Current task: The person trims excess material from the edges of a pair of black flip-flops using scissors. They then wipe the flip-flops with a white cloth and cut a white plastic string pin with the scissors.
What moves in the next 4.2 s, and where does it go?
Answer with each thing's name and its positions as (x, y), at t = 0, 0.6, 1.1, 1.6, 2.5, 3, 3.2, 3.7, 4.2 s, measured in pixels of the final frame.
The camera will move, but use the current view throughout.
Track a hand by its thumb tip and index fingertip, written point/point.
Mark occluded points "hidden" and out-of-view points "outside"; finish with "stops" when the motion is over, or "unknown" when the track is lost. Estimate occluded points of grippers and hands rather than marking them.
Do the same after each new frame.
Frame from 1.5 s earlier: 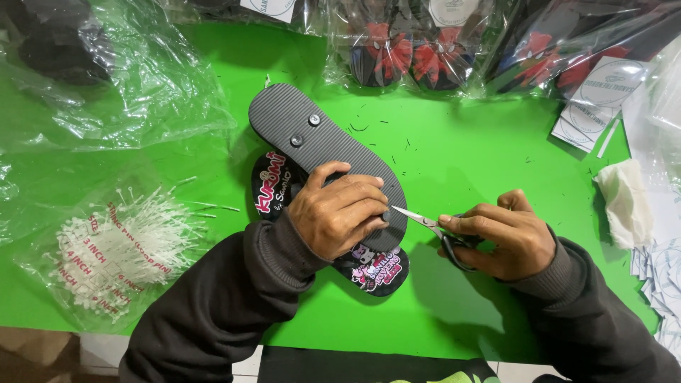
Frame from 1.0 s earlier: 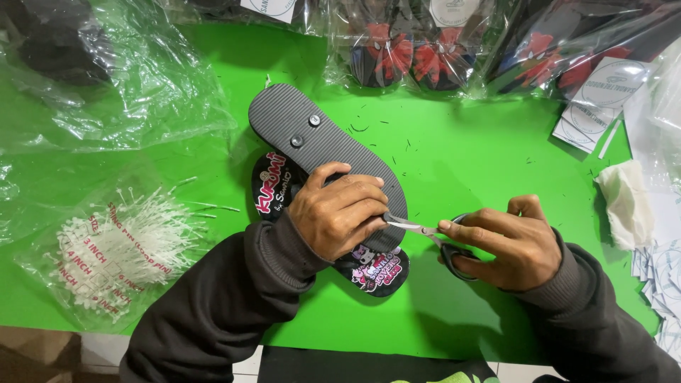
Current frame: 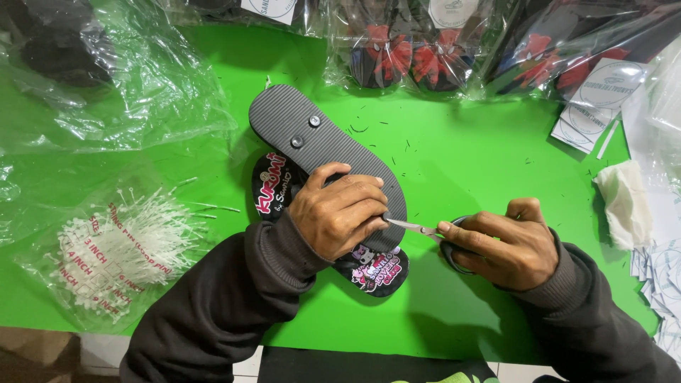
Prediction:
small black-handled scissors: (434, 233) (431, 233) (431, 234) (429, 234) (434, 230) (455, 215) (509, 191) (648, 169) (474, 213)
black flip-flop: (329, 164) (329, 165) (329, 164) (329, 163) (327, 164) (341, 159) (379, 177) (551, 213) (410, 256)
left hand: (387, 214)/(382, 209) (385, 214)/(381, 209) (385, 212)/(382, 210) (385, 215)/(381, 211) (390, 218)/(388, 202) (404, 199)/(402, 195) (455, 180)/(447, 176) (605, 116)/(602, 94) (432, 199)/(427, 190)
right hand: (449, 240)/(443, 225) (447, 262)/(440, 232) (443, 266)/(440, 234) (438, 266)/(440, 235) (445, 258)/(443, 230) (469, 248)/(463, 211) (492, 222)/(515, 178) (606, 186)/(655, 161) (486, 239)/(486, 208)

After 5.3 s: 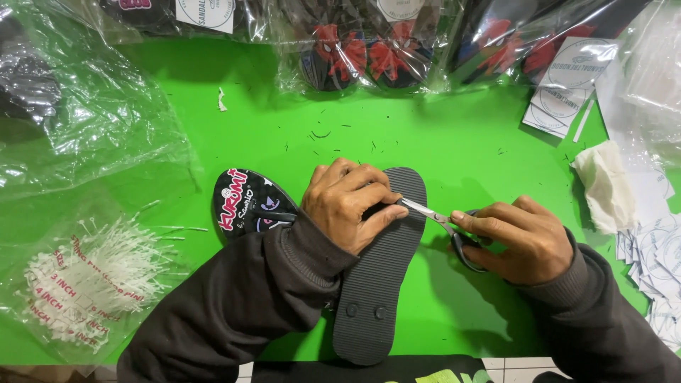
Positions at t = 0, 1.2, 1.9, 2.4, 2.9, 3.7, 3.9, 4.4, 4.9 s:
small black-handled scissors: (446, 222) (447, 221) (447, 206) (425, 189) (477, 184) (407, 172) (385, 189) (390, 203) (374, 207)
black flip-flop: (381, 262) (380, 263) (444, 235) stops
black flip-flop: (279, 227) (279, 227) (279, 227) (278, 244) (304, 281) (346, 253) (325, 253) (314, 251) (314, 253)
left hand: (407, 210)/(395, 198) (407, 210)/(394, 198) (296, 224)/(281, 201) (262, 229)/(254, 205) (259, 221)/(252, 213) (346, 226)/(331, 216) (327, 216)/(318, 209) (322, 209)/(315, 183) (321, 206)/(316, 195)
right hand: (459, 238)/(457, 218) (463, 239)/(457, 220) (440, 236)/(452, 195) (434, 197)/(431, 184) (456, 223)/(464, 163) (387, 197)/(398, 152) (388, 217)/(384, 176) (409, 221)/(403, 195) (390, 221)/(388, 203)

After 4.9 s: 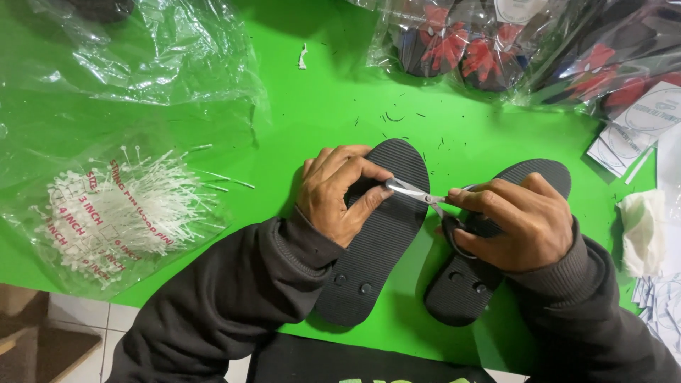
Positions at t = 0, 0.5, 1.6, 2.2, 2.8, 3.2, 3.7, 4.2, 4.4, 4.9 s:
small black-handled scissors: (435, 202) (435, 202) (435, 202) (435, 203) (452, 194) (485, 183) (559, 170) (467, 216) (455, 226) (436, 233)
black flip-flop: (372, 234) (372, 233) (374, 233) (372, 235) (376, 235) (382, 239) (512, 230) (370, 161) (367, 159) (364, 152)
left hand: (389, 189)/(382, 177) (388, 189)/(382, 178) (387, 188)/(385, 177) (389, 188)/(385, 176) (397, 192)/(384, 173) (402, 195)/(395, 187) (497, 268)/(487, 265) (389, 213)/(399, 213) (393, 234)/(384, 214) (387, 231)/(376, 222)
right hand: (448, 219)/(453, 201) (448, 219)/(453, 202) (451, 222)/(455, 208) (451, 224)/(454, 207) (465, 217)/(467, 192) (502, 217)/(503, 180) (560, 209)/(582, 165) (489, 241)/(484, 210) (481, 250)/(475, 219) (460, 250)/(453, 228)

